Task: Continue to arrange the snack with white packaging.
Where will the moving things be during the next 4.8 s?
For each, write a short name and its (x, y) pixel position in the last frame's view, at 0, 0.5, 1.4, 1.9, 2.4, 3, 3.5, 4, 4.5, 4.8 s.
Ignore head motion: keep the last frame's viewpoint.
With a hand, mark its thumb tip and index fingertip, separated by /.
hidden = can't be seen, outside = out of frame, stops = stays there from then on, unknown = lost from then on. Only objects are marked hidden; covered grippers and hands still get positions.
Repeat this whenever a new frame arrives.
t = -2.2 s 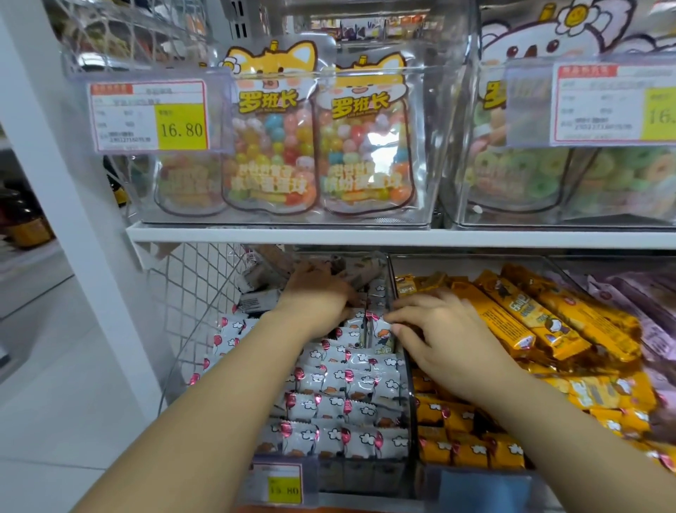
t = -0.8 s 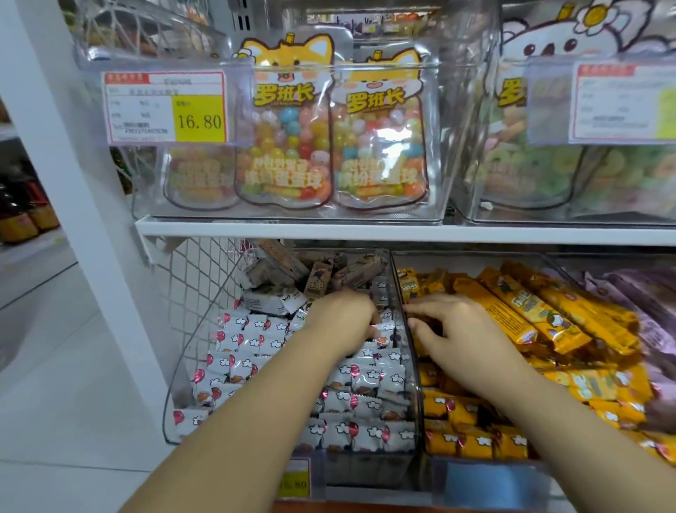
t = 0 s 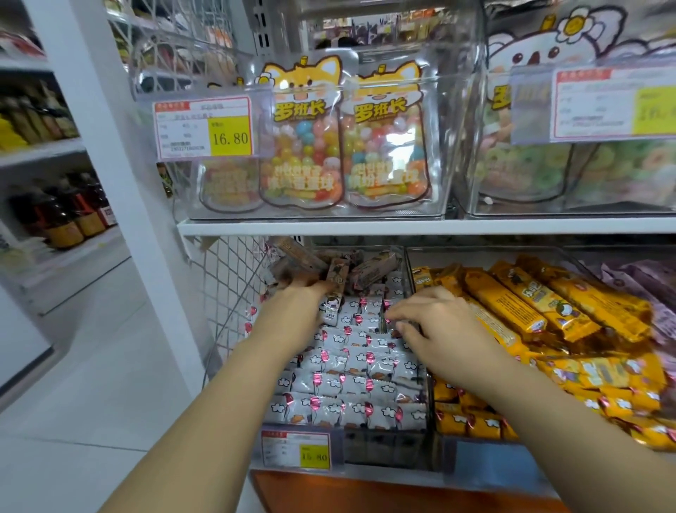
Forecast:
white snack packet: (294, 293) (298, 294) (364, 311) (395, 275) (396, 269) (370, 292) (353, 312) hidden hidden hidden
left hand: (313, 310)/(335, 277) (303, 299)/(309, 262) (338, 334)/(336, 306) (351, 305)/(358, 296) (368, 306)/(369, 297) (325, 308)/(325, 301) (334, 308)/(335, 305) (351, 306)/(363, 301) (375, 318)/(382, 309) (367, 311)/(379, 304)
right hand: (395, 313)/(377, 305) (379, 294)/(359, 285) (372, 343)/(375, 265) (398, 269)/(411, 243) (396, 264)/(407, 237) (368, 277)/(376, 254) (364, 307)/(338, 293) (390, 306)/(375, 316) (403, 303)/(389, 297) (401, 305)/(385, 294)

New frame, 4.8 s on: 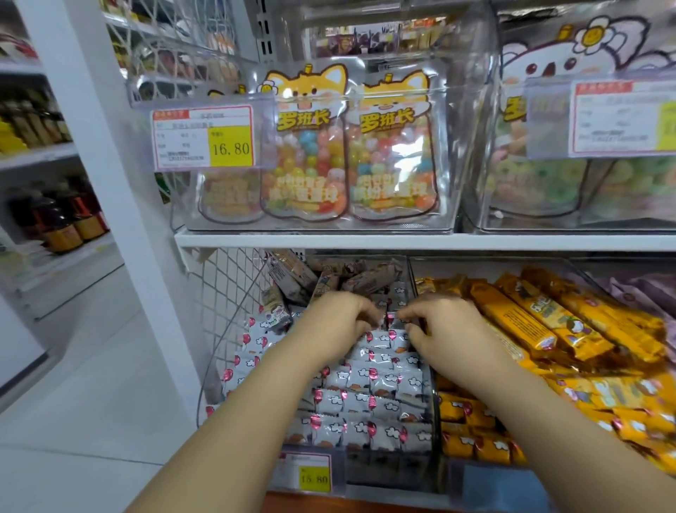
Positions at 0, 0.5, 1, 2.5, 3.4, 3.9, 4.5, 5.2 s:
white snack packet: (325, 286) (300, 302) (293, 296) (332, 301) (301, 311) hidden hidden hidden
white snack packet: hidden hidden hidden hidden hidden hidden (375, 321) (321, 329)
left hand: (369, 324)/(381, 316) (289, 337)/(291, 302) (284, 330)/(285, 311) (301, 335)/(310, 317) (291, 311)/(309, 299) (294, 316)/(317, 303) (306, 322)/(316, 311) (313, 320)/(306, 321)
right hand: (404, 318)/(388, 307) (316, 330)/(302, 296) (319, 296)/(315, 294) (355, 275)/(373, 251) (327, 303)/(318, 288) (343, 319)/(332, 318) (371, 331)/(365, 300) (315, 361)/(313, 305)

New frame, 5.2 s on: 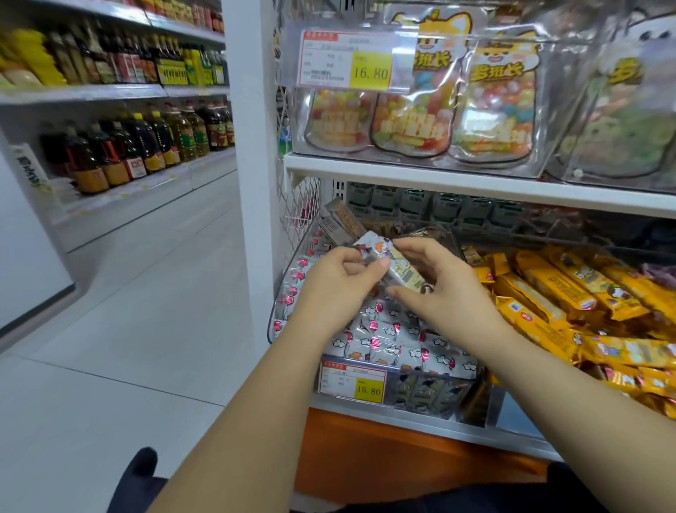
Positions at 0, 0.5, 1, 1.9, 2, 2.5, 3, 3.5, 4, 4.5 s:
white snack packet: (391, 262) (369, 240) (349, 231) (334, 224) (332, 223) (336, 223) (342, 238) hidden hidden hidden
left hand: (386, 253)/(375, 256) (325, 251)/(327, 214) (324, 265)/(324, 236) (329, 227)/(339, 208) (324, 227)/(333, 207) (329, 221)/(335, 203) (334, 233)/(344, 225) (315, 266)/(322, 258) (353, 266)/(346, 256) (360, 267)/(350, 263)
right hand: (382, 289)/(387, 240) (368, 240)/(374, 224) (351, 236)/(360, 214) (338, 248)/(340, 246) (335, 253)/(337, 248) (353, 248)/(354, 249) (354, 250)/(351, 251) (361, 257)/(347, 250) (412, 272)/(397, 266) (462, 267)/(429, 259)

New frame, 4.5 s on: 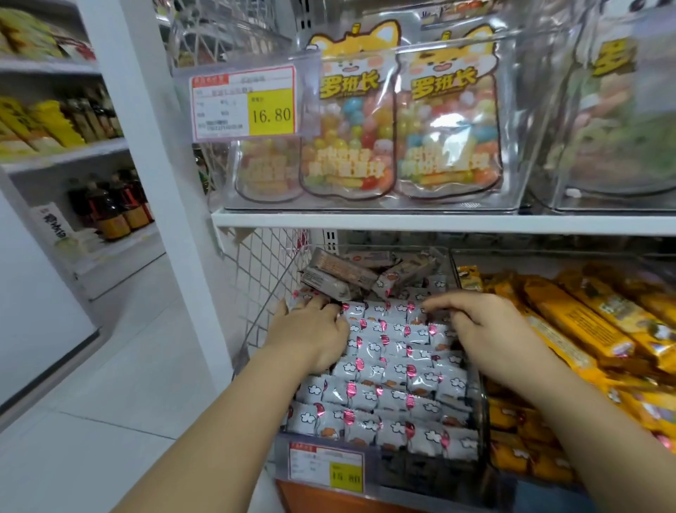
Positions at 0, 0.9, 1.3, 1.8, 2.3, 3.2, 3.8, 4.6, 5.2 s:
white snack packet: (405, 274) (405, 274) (405, 274) (405, 274) (406, 266) (367, 371) (377, 370) stops
white snack packet: (344, 270) (344, 270) (344, 270) (344, 270) (344, 270) (344, 270) (337, 268) (346, 326) (346, 328)
white snack packet: (327, 285) (327, 285) (327, 285) (327, 285) (327, 285) (327, 285) (326, 283) (339, 346) (335, 348)
white snack packet: (372, 259) (372, 259) (372, 259) (372, 259) (372, 259) (372, 259) (372, 259) (372, 259) (360, 267)
left hand: (341, 312)/(336, 304) (438, 337)/(428, 311) (460, 376)/(455, 332) (438, 320)/(441, 301) (395, 278)/(387, 255) (359, 364)/(360, 331) (285, 314)/(278, 277) (329, 330)/(337, 310) (329, 329)/(336, 313)
right hand: (455, 307)/(417, 300) (454, 318)/(434, 316) (468, 323)/(445, 307) (468, 322)/(448, 302) (470, 316)/(446, 300) (370, 347)/(373, 329) (332, 302)/(345, 256) (333, 350)/(321, 299) (372, 275)/(380, 258)

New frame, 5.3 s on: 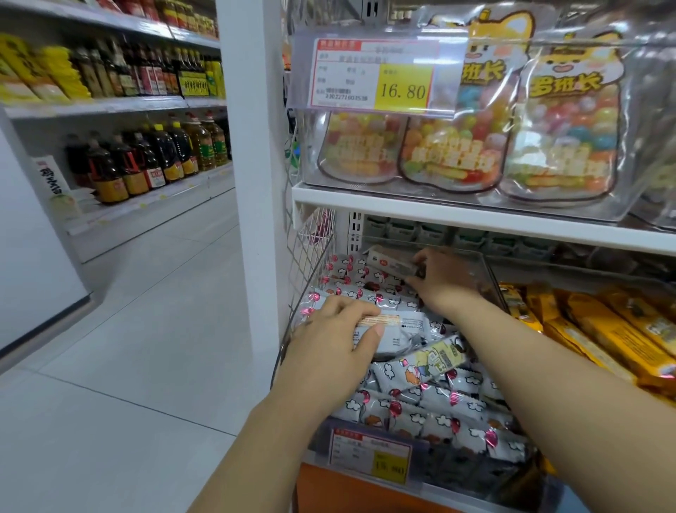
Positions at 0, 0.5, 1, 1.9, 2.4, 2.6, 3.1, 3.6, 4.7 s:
white snack packet: (420, 364) (420, 364) (420, 364) (420, 364) (420, 364) (420, 364) (420, 364) (420, 364) (469, 288)
white snack packet: (389, 320) (396, 321) (396, 321) (396, 321) (396, 321) (396, 321) (396, 321) (396, 321) (449, 315)
white snack packet: (384, 340) (391, 341) (391, 341) (391, 341) (391, 341) (391, 341) (391, 341) (391, 341) (426, 333)
white snack packet: (393, 263) (399, 268) (424, 302) (415, 253) (417, 252) (429, 256) (429, 276) hidden hidden
left hand: (378, 320)/(381, 306) (376, 304)/(372, 277) (401, 286)/(385, 275) (415, 245)/(399, 225) (424, 242)/(414, 229) (435, 257)/(435, 239) (422, 284)/(419, 286) (416, 281)/(421, 272) (425, 350)/(446, 282)
right hand: (405, 273)/(410, 260) (419, 284)/(419, 254) (460, 298)/(435, 291) (452, 273)/(441, 272) (457, 273)/(446, 278) (463, 272)/(446, 278) (461, 276)/(442, 282) (450, 301)/(443, 298) (470, 297)/(497, 298)

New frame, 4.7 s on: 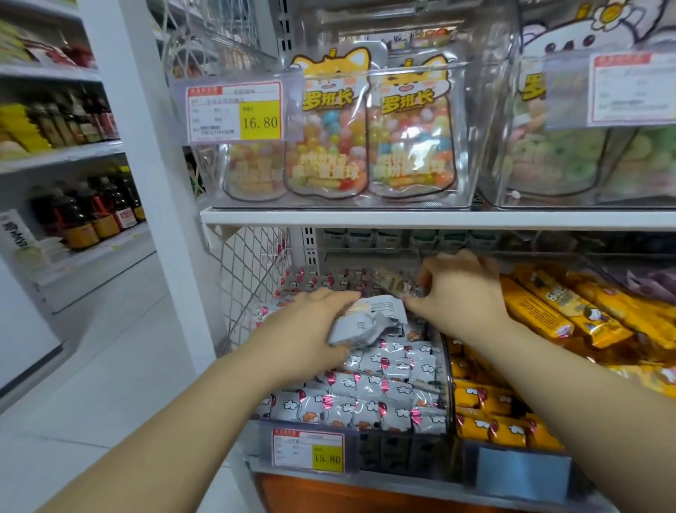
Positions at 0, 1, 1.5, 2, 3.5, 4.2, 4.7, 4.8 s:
white snack packet: (396, 282) hidden hidden hidden hidden hidden hidden (369, 281)
white snack packet: (375, 309) (325, 325) (320, 309) (335, 274) (316, 276) hidden hidden hidden
white snack packet: (356, 329) (336, 346) (355, 341) (373, 336) stops
left hand: (354, 344)/(368, 279) (315, 350)/(322, 308) (305, 313)/(297, 285) (286, 303)/(293, 267) (291, 285)/(307, 241) (320, 297)/(324, 284) (319, 299)/(324, 300) (317, 297)/(329, 283)
right hand: (396, 290)/(419, 288) (320, 338)/(321, 323) (319, 324)/(317, 272) (328, 264)/(342, 264) (321, 287)/(316, 270) (348, 289)/(344, 295) (352, 281)/(343, 266) (360, 282)/(356, 269)

